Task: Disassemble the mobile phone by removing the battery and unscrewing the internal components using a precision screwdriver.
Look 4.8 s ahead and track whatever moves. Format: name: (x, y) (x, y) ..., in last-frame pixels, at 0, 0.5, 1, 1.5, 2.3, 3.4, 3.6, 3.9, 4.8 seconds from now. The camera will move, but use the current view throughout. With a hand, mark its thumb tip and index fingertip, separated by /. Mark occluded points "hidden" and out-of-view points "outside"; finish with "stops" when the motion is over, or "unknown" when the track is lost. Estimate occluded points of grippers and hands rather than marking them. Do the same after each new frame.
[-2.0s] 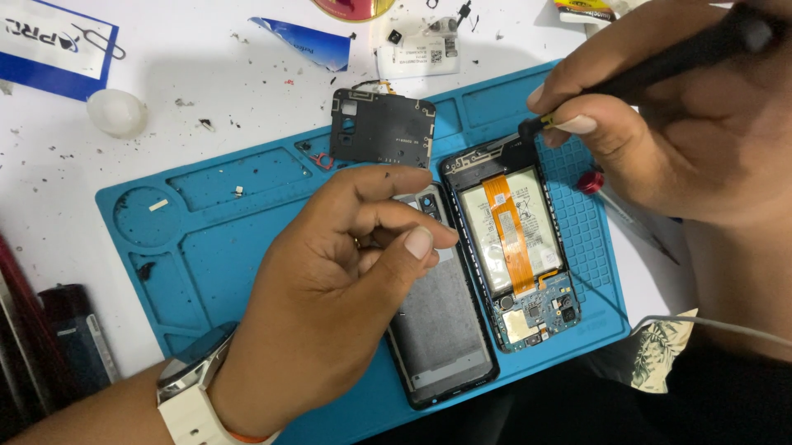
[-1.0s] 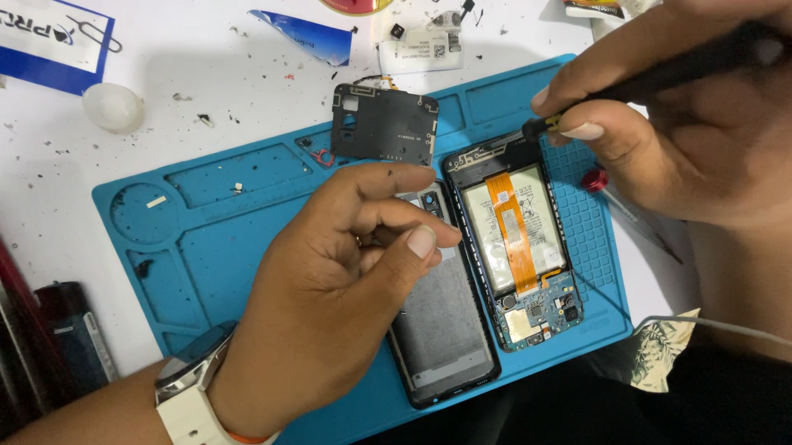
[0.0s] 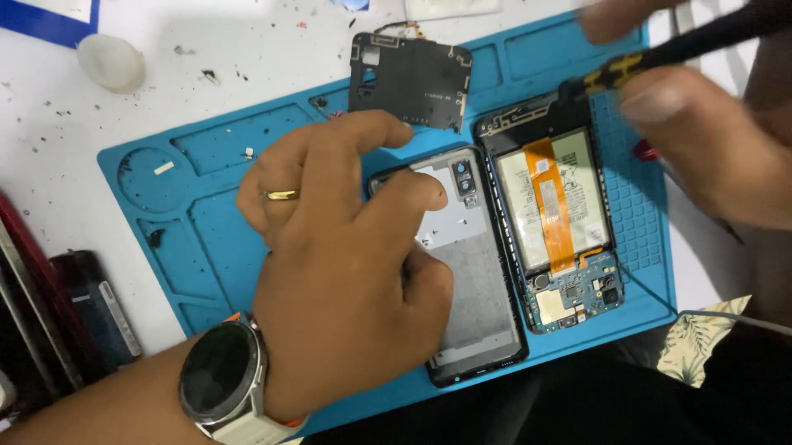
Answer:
black and yellow precision screwdriver: (643, 63) (652, 75) (649, 55) (652, 54) (661, 46) (685, 148) (684, 146) (684, 143) (685, 120)
left hand: (399, 256)/(430, 216) (416, 224)/(413, 259) (419, 230)/(435, 246) (446, 224)/(465, 218) (461, 240)/(465, 196) (444, 213)/(453, 136) (446, 216)/(454, 136) (447, 213)/(455, 135) (430, 209)/(440, 148)
right hand: (643, 96)/(628, 115) (614, 119)/(571, 85) (624, 94)/(596, 86) (588, 88)/(613, 33) (581, 78)/(612, 34) (719, 164)/(611, 112) (721, 160)/(612, 109) (725, 157)/(614, 106) (643, 120)/(617, 142)

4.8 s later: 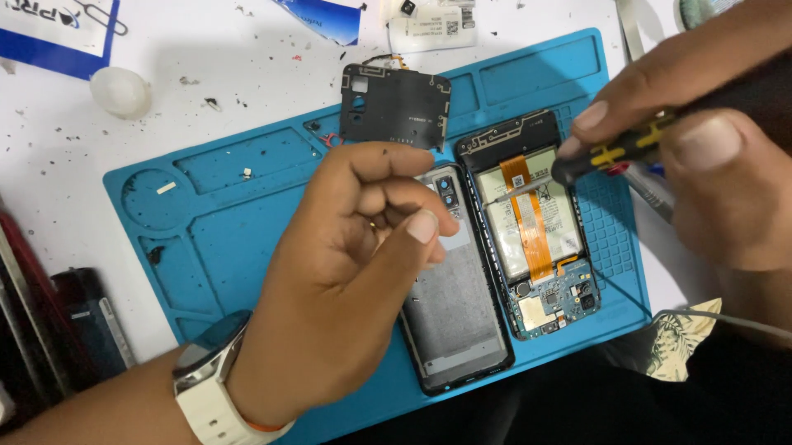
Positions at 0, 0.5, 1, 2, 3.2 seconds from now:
black and yellow precision screwdriver: (650, 136) (596, 105) (591, 94) (576, 148) (584, 131)
left hand: (421, 215)/(429, 163) (405, 211)/(408, 162) (404, 208)/(406, 160) (401, 229)/(419, 197) (396, 245)/(405, 276)
right hand: (613, 137)/(591, 156) (615, 106)/(558, 97) (591, 93)/(545, 87) (562, 218)/(576, 114) (565, 172)/(521, 124)

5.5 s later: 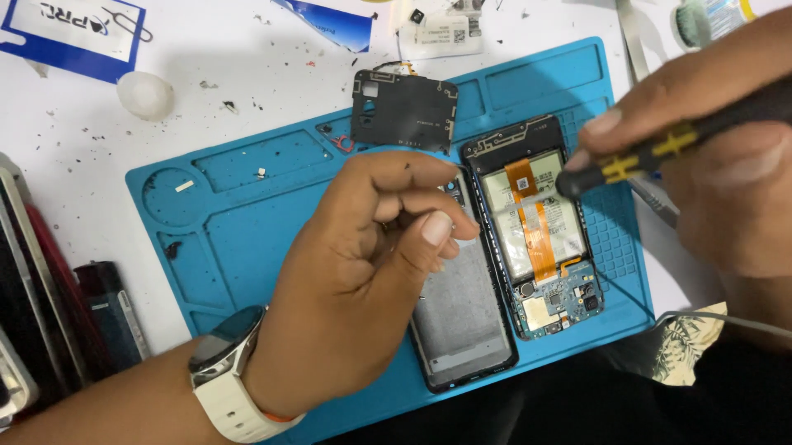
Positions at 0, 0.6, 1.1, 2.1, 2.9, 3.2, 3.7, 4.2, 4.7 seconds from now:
black and yellow precision screwdriver: (662, 147) (629, 165) (627, 159) (673, 65) (636, 66) (580, 105) (580, 88) (571, 94) (581, 103)
left hand: (435, 218)/(448, 174) (438, 220)/(444, 172) (438, 221)/(445, 172) (444, 220)/(430, 176) stops
right hand: (611, 141)/(591, 171) (677, 165)/(572, 142) (671, 172)/(574, 138) (747, 105)/(668, 36) (586, 100)/(576, 79) (563, 117)/(568, 101) (579, 114)/(586, 72) (566, 119)/(581, 89) (579, 117)/(582, 100)

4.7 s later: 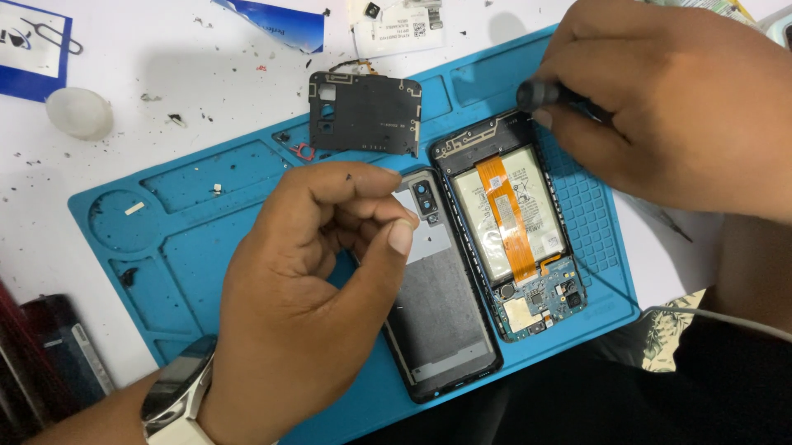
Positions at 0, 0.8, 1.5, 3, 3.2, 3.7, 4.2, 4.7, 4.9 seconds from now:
black and yellow precision screwdriver: (551, 95) (548, 77) (553, 79) (542, 92) (543, 92) (562, 69) (563, 74) (557, 74) (556, 74)
right hand: (549, 110)/(551, 92) (541, 111)/(567, 91) (546, 104)/(580, 103) (539, 114)/(573, 97) (540, 114)/(578, 94) (533, 103)/(545, 104) (534, 109)/(553, 105) (532, 103)/(556, 100) (529, 107)/(563, 102)

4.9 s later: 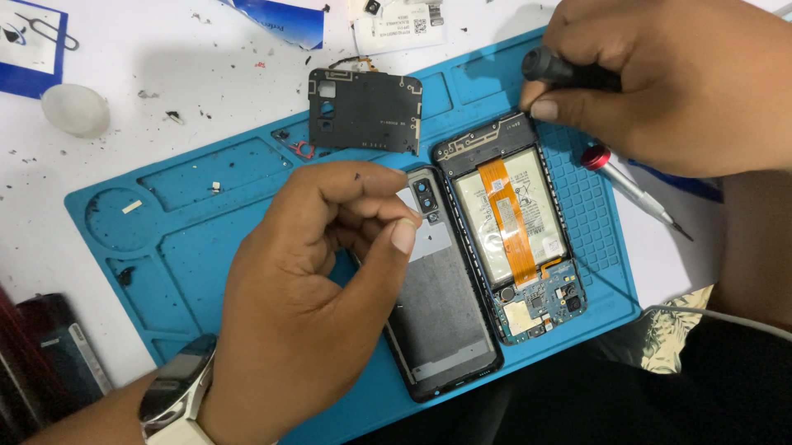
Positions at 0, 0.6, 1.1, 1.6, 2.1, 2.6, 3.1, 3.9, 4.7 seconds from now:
black and yellow precision screwdriver: (558, 70) (555, 70) (556, 71) (564, 74) (566, 72) (653, 32) (640, 36) (617, 42) (616, 43)
right hand: (531, 103)/(565, 98) (542, 105)/(608, 102) (539, 107)/(600, 101) (534, 97)/(605, 108) (543, 102)/(567, 104) (645, 62)/(608, 52) unknown

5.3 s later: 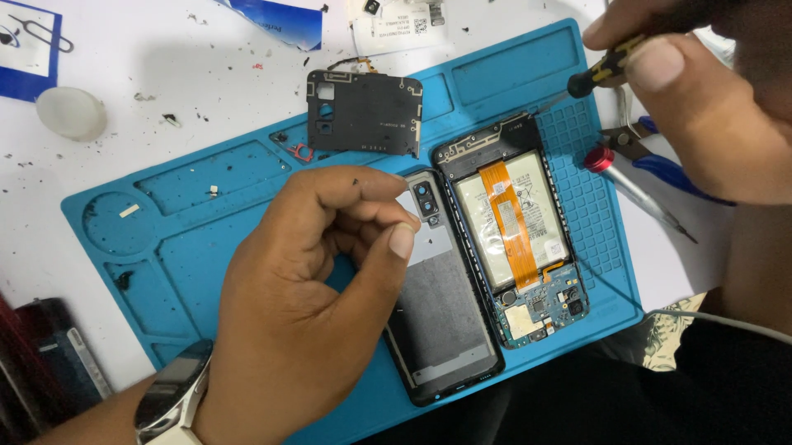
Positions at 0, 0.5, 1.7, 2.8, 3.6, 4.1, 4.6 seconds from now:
black and yellow precision screwdriver: (625, 54) (623, 60) hidden (640, 63) (641, 70) (637, 79) (637, 72)
right hand: (657, 65)/(599, 45) (624, 47)/(627, 40) unknown

